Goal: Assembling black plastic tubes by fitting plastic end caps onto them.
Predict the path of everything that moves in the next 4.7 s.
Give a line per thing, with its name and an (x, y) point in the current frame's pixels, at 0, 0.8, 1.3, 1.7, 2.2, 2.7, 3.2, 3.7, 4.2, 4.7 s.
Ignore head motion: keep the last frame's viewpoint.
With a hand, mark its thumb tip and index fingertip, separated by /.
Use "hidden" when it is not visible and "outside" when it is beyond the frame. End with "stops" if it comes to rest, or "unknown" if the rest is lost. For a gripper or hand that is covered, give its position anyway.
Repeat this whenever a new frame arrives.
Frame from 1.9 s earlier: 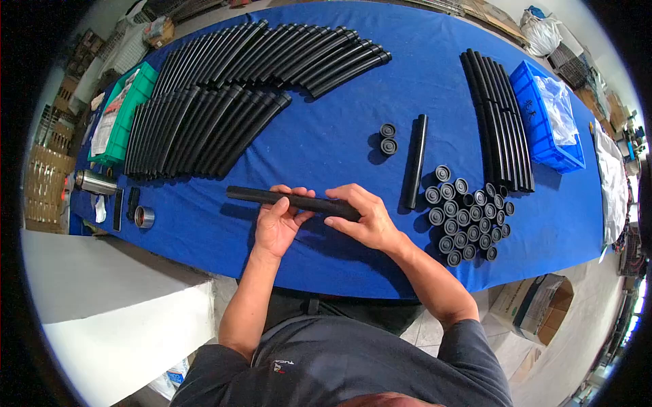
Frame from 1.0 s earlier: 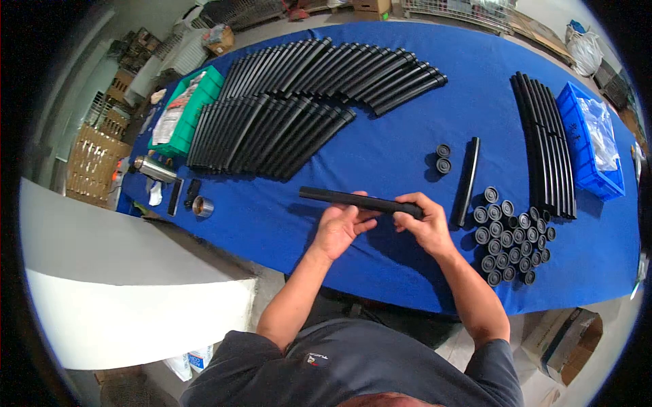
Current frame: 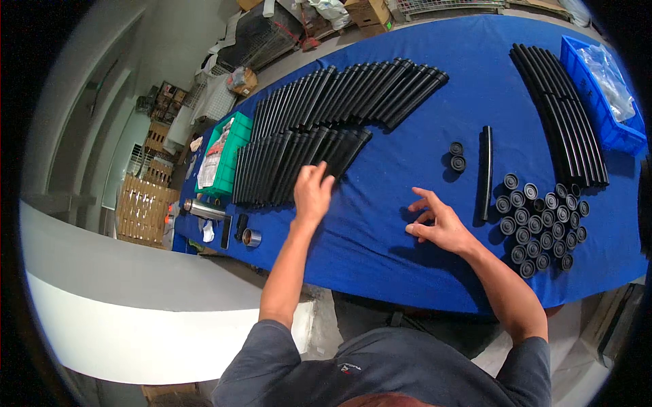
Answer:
black plastic tube: (487, 173) (487, 173) (487, 173) (487, 173) (487, 173) (486, 171) (418, 161) (368, 218) (374, 217) (374, 217)
round black plastic end cap: (456, 149) (456, 149) (456, 149) (457, 151) (457, 155) hidden hidden hidden (372, 191) (428, 179)
left hand: (331, 178)/(324, 164) (321, 162)/(314, 152) (367, 153)/(362, 141) (440, 154)/(461, 144) (463, 129)/(462, 141) (490, 177)/(471, 184) (416, 183)/(404, 181) (358, 226)/(352, 218) (373, 177)/(376, 163) (437, 193)/(435, 158)
right hand: (409, 228)/(416, 189) (409, 227)/(410, 201) (406, 230)/(406, 223) (404, 236)/(405, 228) (401, 237)/(402, 228) (409, 237)/(402, 222) (411, 233)/(412, 226) (407, 233)/(408, 225) stops

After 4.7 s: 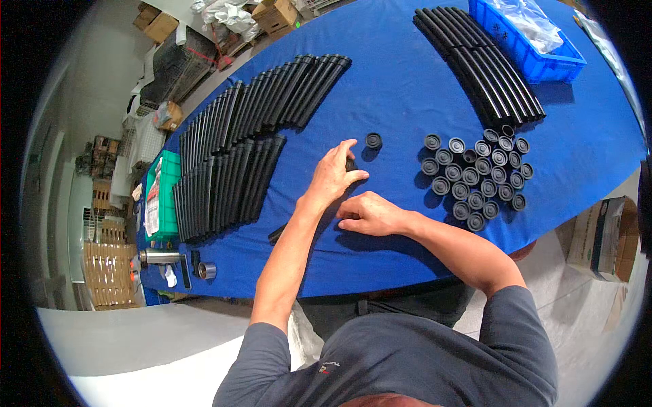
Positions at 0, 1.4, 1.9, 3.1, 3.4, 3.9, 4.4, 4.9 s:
black plastic tube: (277, 234) (323, 240) (323, 239) (311, 235) (321, 235) stops
left hand: (364, 175)/(353, 142) (323, 250)/(311, 232) (323, 248)/(314, 236) (285, 236)/(294, 228) (323, 239)/(313, 230) (317, 243)/(312, 227) (318, 246)/(309, 232) (310, 242)/(307, 232)
right hand: (343, 227)/(343, 218) (337, 250)/(317, 234) (338, 248)/(318, 234) (343, 243)/(323, 222) (344, 234)/(333, 221) (339, 238)/(318, 221) stops

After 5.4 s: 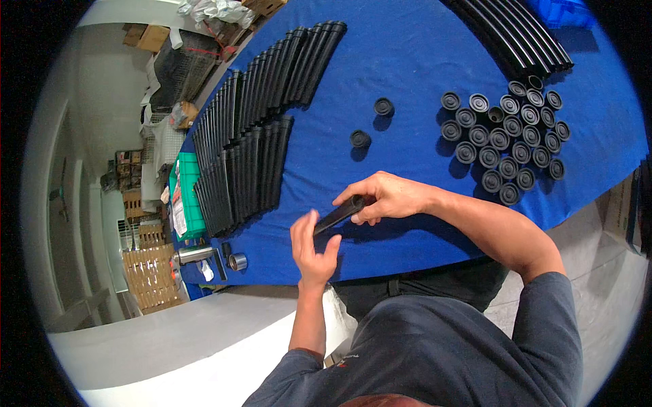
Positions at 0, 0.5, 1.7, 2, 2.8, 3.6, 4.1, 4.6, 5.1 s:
black plastic tube: (337, 216) (311, 208) (304, 216) (310, 210) (315, 204) (318, 201) (325, 205) stops
round black plastic end cap: (360, 139) (360, 139) (367, 166) (360, 177) (366, 182) (372, 180) (371, 184) (360, 194) (360, 190)
left hand: (341, 232)/(326, 218) (309, 200)/(326, 196) (302, 221)/(324, 202) (315, 209)/(317, 192) (340, 195)/(335, 183) (340, 192)/(341, 180) (311, 214)/(309, 201) (298, 215)/(300, 203) (304, 218)/(300, 205)
right hand: (355, 222)/(336, 205) (363, 205)/(346, 184) (366, 178)/(360, 157) (362, 189)/(352, 172) (370, 192)/(360, 173) (365, 195)/(357, 174) (364, 200)/(358, 182) (355, 208)/(352, 192) (355, 207)/(350, 193)

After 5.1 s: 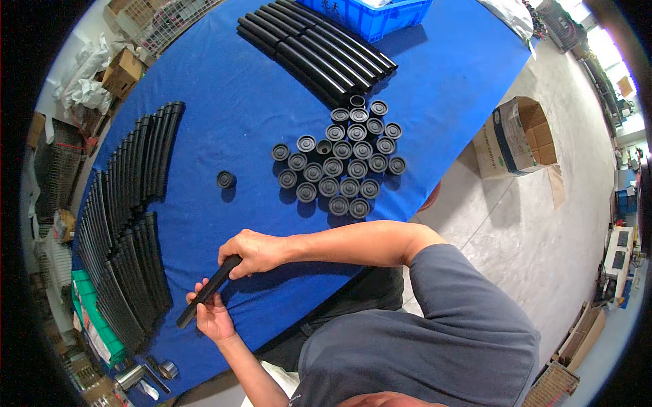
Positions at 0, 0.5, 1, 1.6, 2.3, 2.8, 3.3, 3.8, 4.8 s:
round black plastic end cap: (233, 261) (234, 263) (233, 264) (237, 271) (233, 266) (234, 275) (235, 265) (244, 262) (242, 260)
left hand: (200, 305)/(192, 295) (201, 306)/(193, 294) (198, 306)/(192, 292) (199, 302)/(195, 288) (201, 305)/(193, 292) (197, 303)/(192, 287) (201, 304)/(193, 289) (206, 297)/(201, 284) (209, 293)/(202, 282)

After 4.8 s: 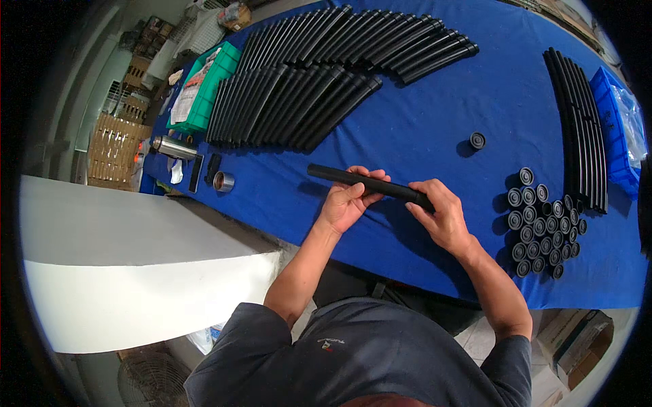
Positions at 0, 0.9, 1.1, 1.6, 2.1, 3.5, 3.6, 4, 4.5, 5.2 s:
round black plastic end cap: (420, 198) (426, 199) (420, 201) (409, 199) (402, 203) (405, 199) (399, 199) (403, 202) (404, 197) (411, 205)
left hand: (361, 185)/(364, 171) (359, 183)/(363, 171) (358, 180)/(365, 169) (350, 182)/(356, 168) (341, 179)/(349, 167) (345, 181)/(352, 168) (345, 181)/(353, 168) (344, 179)/(353, 167) (343, 178)/(353, 166) (352, 182)/(360, 170)
right hand: (411, 206)/(412, 187) (412, 206)/(412, 187) (408, 209)/(411, 188) (398, 212)/(400, 194) (392, 214)/(398, 193) (395, 207)/(392, 189) (393, 208)/(392, 188) (394, 210)/(396, 189) (395, 207)/(396, 190) (401, 210)/(402, 192)

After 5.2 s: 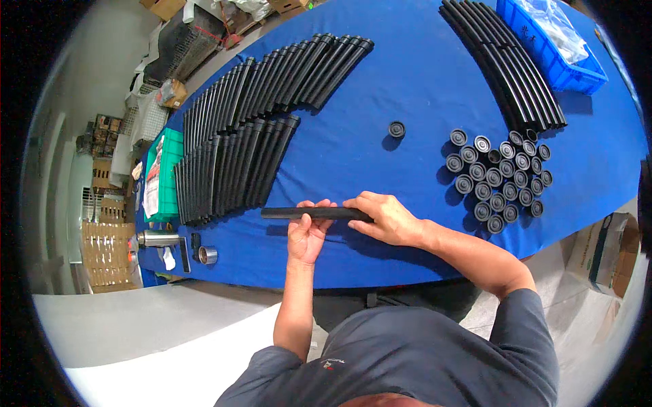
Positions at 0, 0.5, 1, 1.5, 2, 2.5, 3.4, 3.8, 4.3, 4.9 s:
round black plastic end cap: (362, 215) (365, 209) (367, 209) (367, 209) (370, 206) (368, 209) (373, 207) stops

